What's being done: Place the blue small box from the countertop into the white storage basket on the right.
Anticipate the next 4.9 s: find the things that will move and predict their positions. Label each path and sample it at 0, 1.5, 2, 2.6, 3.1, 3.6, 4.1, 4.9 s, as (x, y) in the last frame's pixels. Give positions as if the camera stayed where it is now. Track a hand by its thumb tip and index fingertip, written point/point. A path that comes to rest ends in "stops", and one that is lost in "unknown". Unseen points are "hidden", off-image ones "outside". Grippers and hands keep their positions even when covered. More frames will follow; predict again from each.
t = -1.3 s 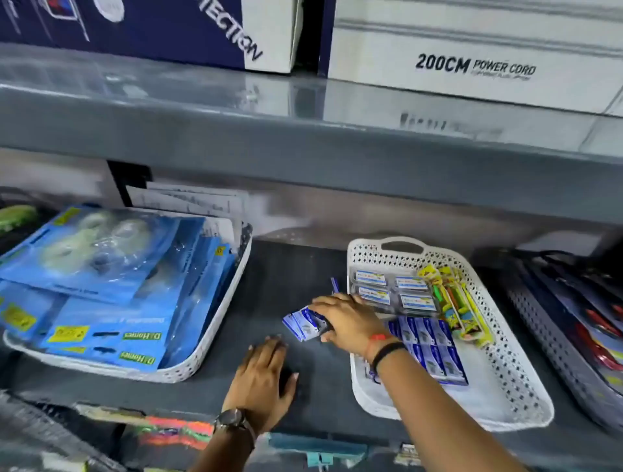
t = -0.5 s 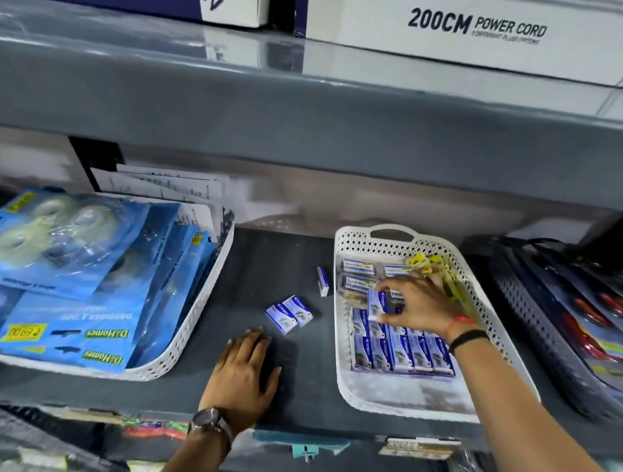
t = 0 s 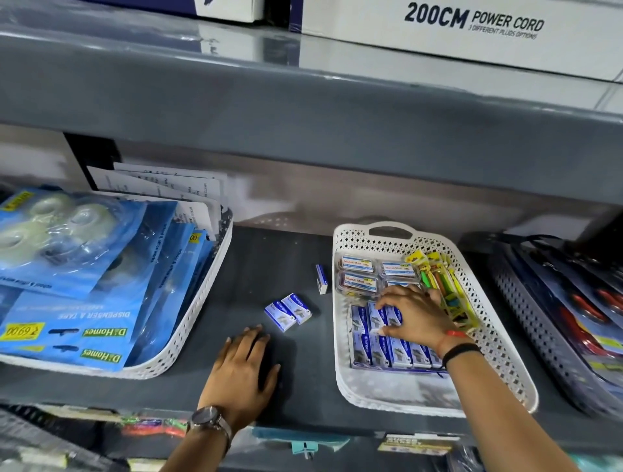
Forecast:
small blue box: (297, 308) (372, 312) hidden hidden hidden hidden hidden hidden
small blue box: (321, 278) (321, 278) (321, 278) (320, 285) (377, 281) (382, 343) hidden hidden
small blue box: (280, 315) (280, 315) (280, 315) (280, 315) (280, 315) (280, 315) (280, 315) (284, 288)
left hand: (271, 375)/(262, 348) (274, 367)/(264, 350) (275, 366)/(263, 350) (272, 379)/(264, 348) (273, 370)/(263, 353) (271, 369)/(264, 341) (272, 369)/(264, 343) (276, 363)/(267, 332)
right hand: (377, 330)/(373, 306) (357, 332)/(360, 299) (360, 328)/(356, 293) (326, 276)/(322, 266) (370, 301)/(357, 260) (374, 365)/(364, 313) (360, 329)/(350, 300) (283, 298)/(280, 268)

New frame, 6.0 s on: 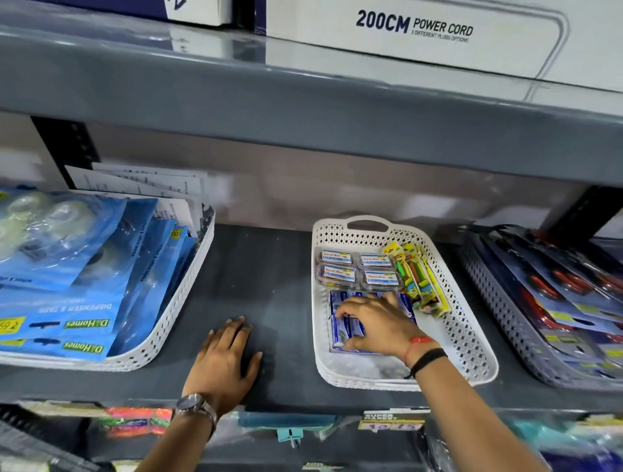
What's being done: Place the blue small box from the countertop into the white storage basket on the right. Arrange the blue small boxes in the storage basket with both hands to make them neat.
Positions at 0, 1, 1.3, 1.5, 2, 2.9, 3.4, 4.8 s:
pack of small blue boxes: (368, 313) (368, 313) (385, 318) stops
left hand: (259, 351)/(249, 324) (309, 306)/(304, 283) (352, 338)/(362, 325) (345, 341)/(367, 331) (347, 345)/(369, 328) (334, 338)/(338, 342) (338, 344)/(374, 340) (363, 337)/(344, 293)
right hand: (341, 340)/(335, 314) (396, 319)/(381, 305) (382, 342)/(368, 333) (392, 349)/(380, 337) (409, 348)/(378, 328) (420, 354)/(386, 328) (434, 354)/(401, 326) (390, 345)/(402, 297)

